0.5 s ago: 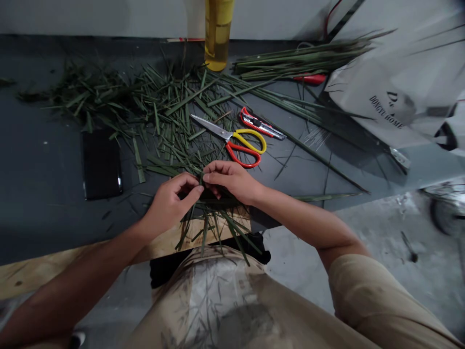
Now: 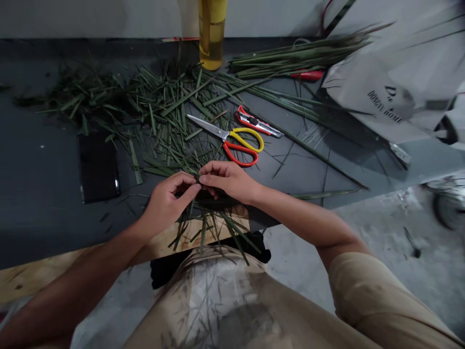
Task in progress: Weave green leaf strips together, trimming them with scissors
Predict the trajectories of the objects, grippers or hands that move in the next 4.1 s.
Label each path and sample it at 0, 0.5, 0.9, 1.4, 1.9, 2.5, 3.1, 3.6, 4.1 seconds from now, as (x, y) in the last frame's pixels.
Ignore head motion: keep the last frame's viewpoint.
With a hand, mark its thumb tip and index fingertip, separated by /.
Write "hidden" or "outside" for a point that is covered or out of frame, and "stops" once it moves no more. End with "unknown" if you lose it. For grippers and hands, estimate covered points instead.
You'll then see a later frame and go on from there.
right hand: (196, 182)/(200, 179) (197, 172)/(195, 175) (195, 184)/(200, 183) (194, 182)/(202, 182) (198, 185)/(195, 177) (194, 185)/(201, 184) (197, 178)/(198, 177) (198, 183)/(203, 180) (207, 183)/(197, 178)

